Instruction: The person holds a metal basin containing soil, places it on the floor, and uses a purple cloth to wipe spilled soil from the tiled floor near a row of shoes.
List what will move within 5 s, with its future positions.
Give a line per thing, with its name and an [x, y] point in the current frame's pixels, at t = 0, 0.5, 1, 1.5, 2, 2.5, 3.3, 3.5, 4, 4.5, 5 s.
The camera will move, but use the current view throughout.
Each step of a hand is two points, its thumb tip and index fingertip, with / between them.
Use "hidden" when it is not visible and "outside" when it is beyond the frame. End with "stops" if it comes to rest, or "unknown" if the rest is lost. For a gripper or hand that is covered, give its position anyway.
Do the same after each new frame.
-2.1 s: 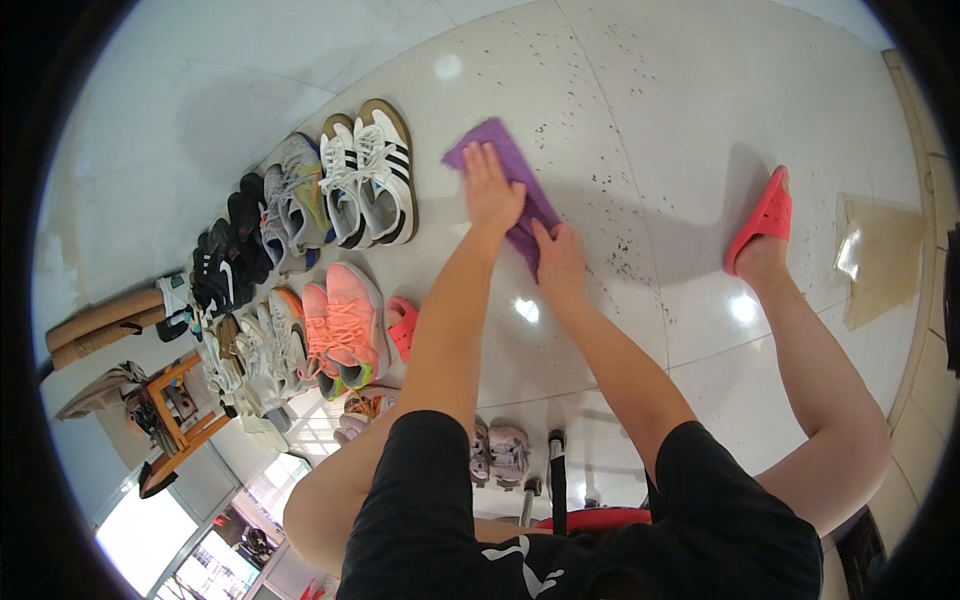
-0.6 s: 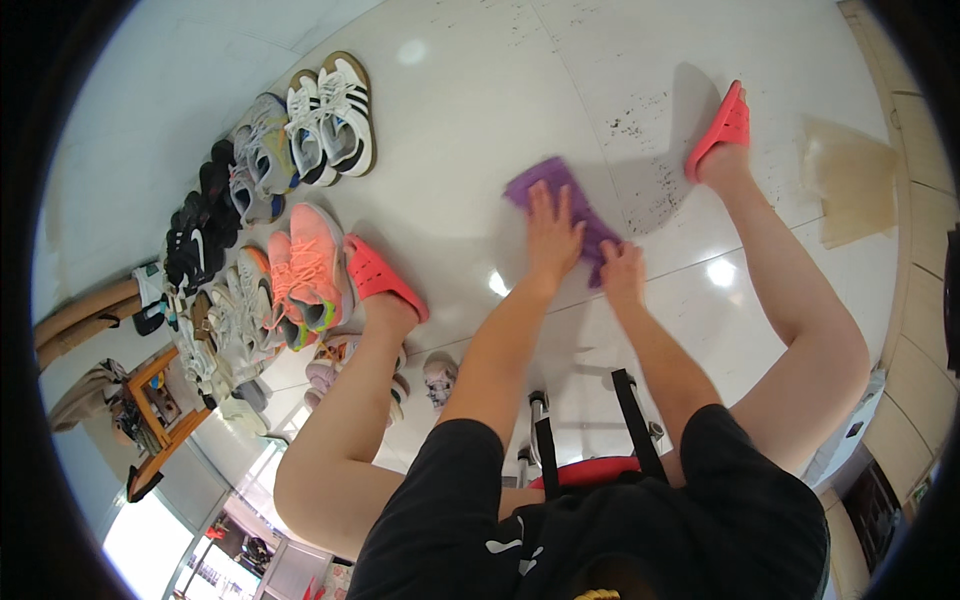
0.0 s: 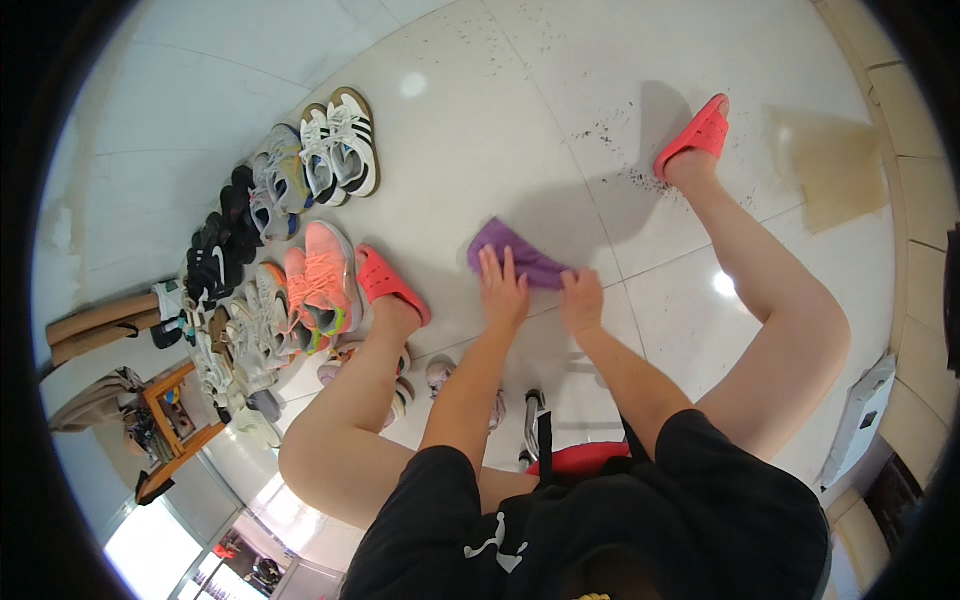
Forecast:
purple cloth: [521, 256] [558, 212] [520, 262] [499, 332] [572, 325] [585, 339] [611, 287] [587, 329] [568, 300] [604, 184] [595, 231]
left hand: [525, 276]/[508, 248] [567, 235]/[560, 203] [524, 271]/[516, 244] [517, 342]/[503, 308] [589, 337]/[570, 301] [581, 346]/[558, 319] [597, 294]/[564, 307] [578, 327]/[533, 333] unknown
right hand: [566, 290]/[564, 277] [611, 255]/[598, 231] [559, 297]/[561, 290] [525, 386]/[524, 369] [611, 353]/[612, 348] [592, 354]/[624, 364] [625, 289]/[656, 265] [606, 334]/[633, 314] [593, 311]/[615, 309] [631, 190]/[654, 185] [603, 247]/[630, 228]

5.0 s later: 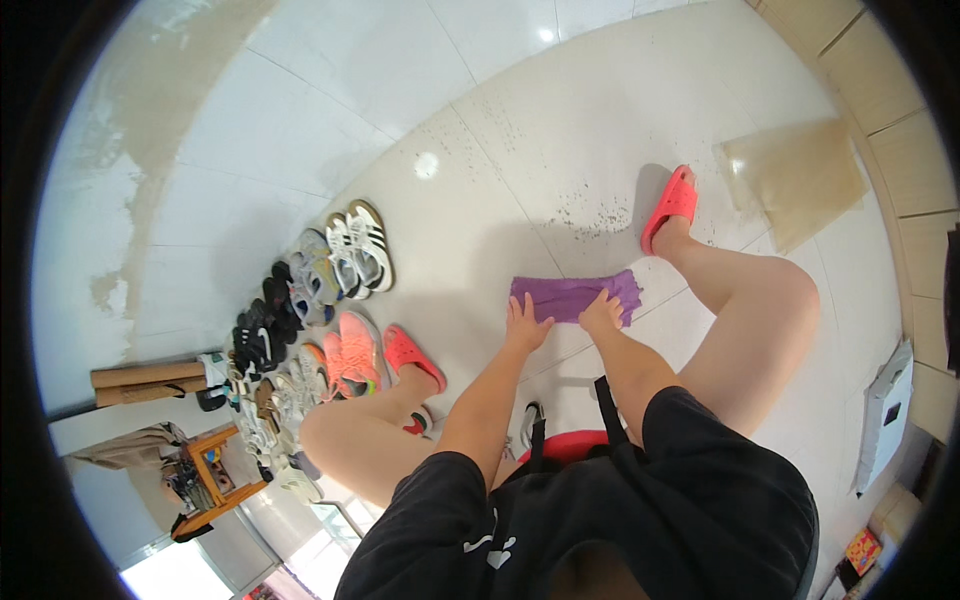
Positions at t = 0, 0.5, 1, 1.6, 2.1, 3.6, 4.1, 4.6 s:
purple cloth: [574, 297] [574, 292] [579, 284] [547, 164] [511, 222] [456, 170] [456, 190] [448, 163]
left hand: [552, 318]/[523, 291] [562, 308]/[521, 293] [576, 295]/[530, 279] [545, 182]/[504, 168] [503, 226]/[460, 220] [451, 168]/[420, 157] [442, 184]/[413, 183] [444, 150]/[425, 134]
right hand: [583, 310]/[606, 289] [577, 306]/[597, 293] [583, 293]/[621, 274] [556, 176]/[583, 149] [537, 238]/[534, 215] [489, 194]/[477, 176] [498, 205]/[483, 191] [469, 196]/[458, 183]

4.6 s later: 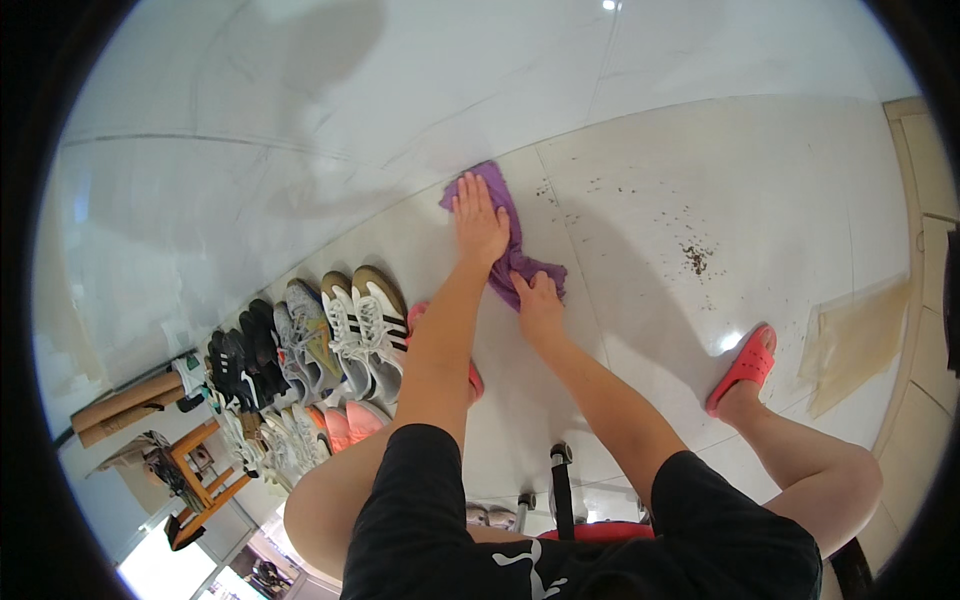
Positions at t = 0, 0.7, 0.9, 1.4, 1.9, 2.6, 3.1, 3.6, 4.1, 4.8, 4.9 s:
purple cloth: [504, 235] [687, 252] [696, 266] [639, 265] [667, 214] [708, 290] [719, 287] [717, 311] [690, 315] [690, 349] [690, 349]
left hand: [499, 208]/[474, 176] [701, 234]/[705, 196] [702, 252]/[698, 212] [626, 270]/[614, 230] [662, 212]/[667, 168] [676, 336]/[687, 304] [686, 329]/[694, 300] [681, 309]/[697, 296] [625, 340]/[649, 316] [633, 415]/[641, 383] [632, 411]/[639, 380]
right hand: [529, 297]/[515, 273] [663, 305]/[670, 285] [684, 319]/[694, 300] [636, 315]/[633, 290] [646, 267]/[656, 245] [710, 286]/[719, 260] [723, 273]/[746, 252] [717, 310]/[746, 298] [686, 307]/[717, 285] [671, 420]/[692, 400] [681, 418]/[701, 398]

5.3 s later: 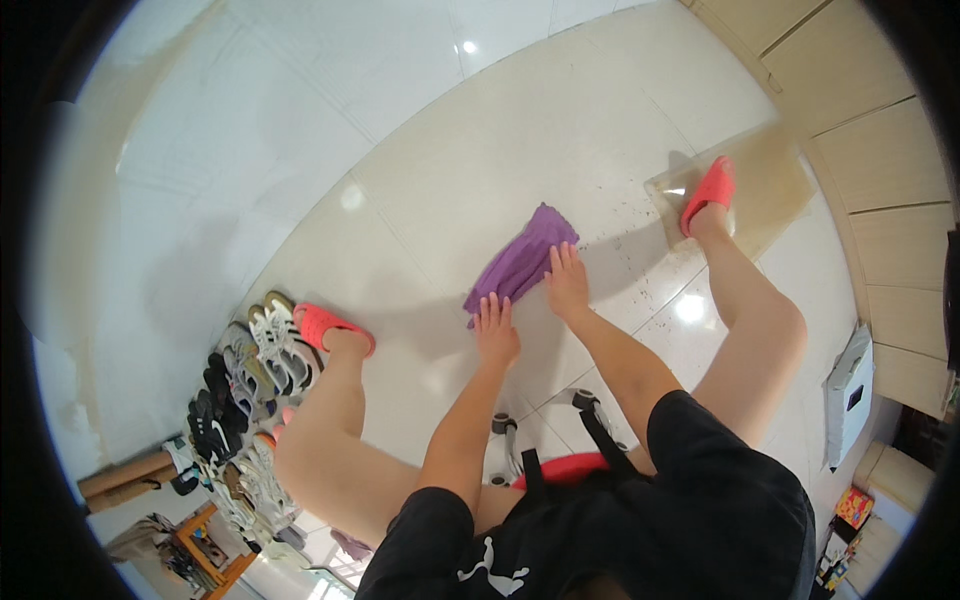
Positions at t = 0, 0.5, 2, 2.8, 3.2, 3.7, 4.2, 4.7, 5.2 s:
purple cloth: [522, 262] [524, 229] [590, 252] [541, 301] [621, 309] [656, 341] [606, 329] [609, 358] [609, 360]
left hand: [510, 329]/[504, 298] [529, 286]/[515, 261] [540, 258]/[568, 251] [546, 363]/[532, 337] [619, 365]/[611, 339] [634, 378]/[636, 360] [576, 361]/[577, 345] [591, 394]/[588, 368] [594, 390]/[589, 365]
right hand: [545, 276]/[553, 249] [523, 226]/[521, 195] unknown

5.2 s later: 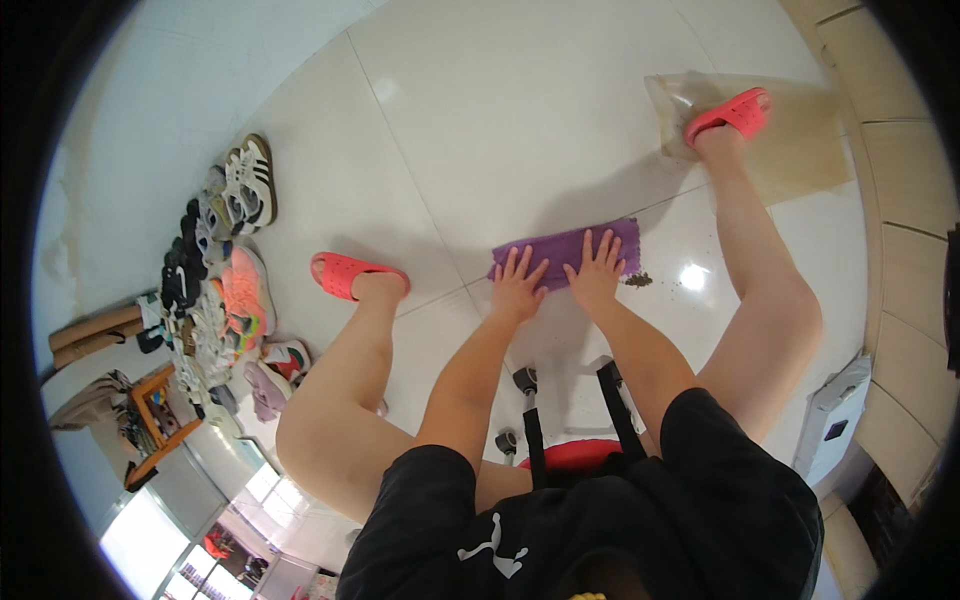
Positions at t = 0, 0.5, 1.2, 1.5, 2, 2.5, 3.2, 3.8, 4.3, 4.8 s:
purple cloth: [567, 255] [602, 264] [642, 345] [630, 314] [578, 349] [641, 375] [648, 412] [637, 376] [657, 351] [678, 337]
right hand: [568, 267]/[590, 230] [603, 265]/[613, 222] [634, 331]/[664, 308] [621, 290]/[654, 271] [572, 328]/[577, 290] [637, 352]/[650, 316] [617, 355]/[627, 333] [635, 345]/[649, 315] [651, 326]/[668, 292] [672, 322]/[684, 287]

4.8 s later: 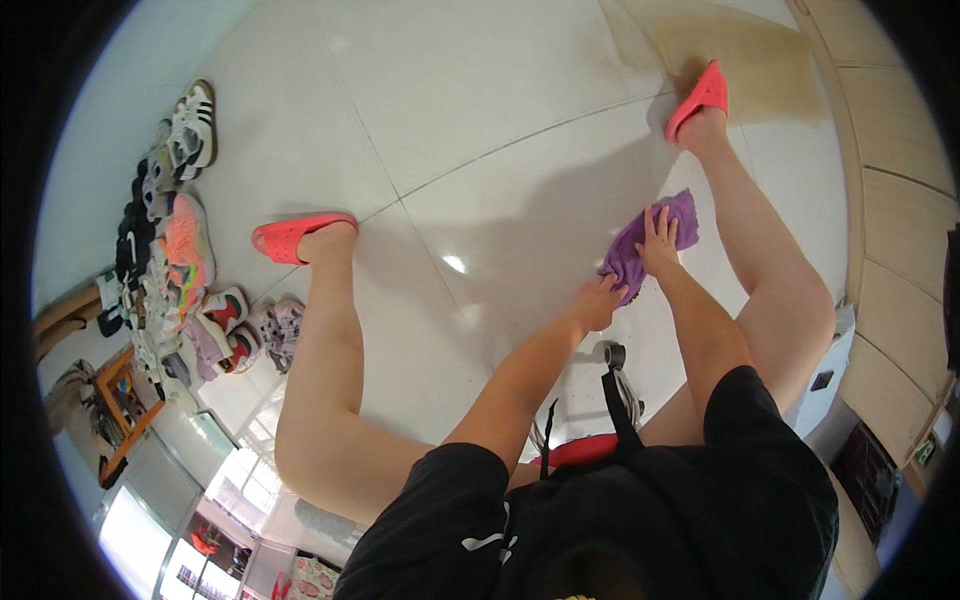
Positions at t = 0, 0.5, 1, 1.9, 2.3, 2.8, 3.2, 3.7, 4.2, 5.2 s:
mauve knit sneaker: [204, 366] [204, 366] [204, 366] [204, 366] [201, 373] [198, 382] [213, 358] [221, 357] [182, 272] [219, 130]
mauve knit sneaker: [207, 339] [207, 339] [207, 339] [207, 339] [207, 339] [207, 339] [202, 345] [213, 324] [267, 206] [243, 103]
left hand: [603, 305]/[621, 285] [483, 285]/[487, 246] [483, 296]/[497, 256] [181, 357]/[145, 350] [143, 410]/[134, 399] [199, 384]/[201, 384] [219, 381]/[206, 377] [224, 356]/[217, 369] [208, 304]/[209, 305] [247, 252]/[226, 248]
right hand: [638, 247]/[649, 208] [534, 296]/[539, 248] [542, 308]/[542, 260] [230, 379]/[215, 369] [234, 392]/[223, 385] [256, 375]/[241, 362] [239, 360]/[210, 347] [246, 330]/[237, 323] [292, 261]/[295, 250] [273, 218]/[258, 200]

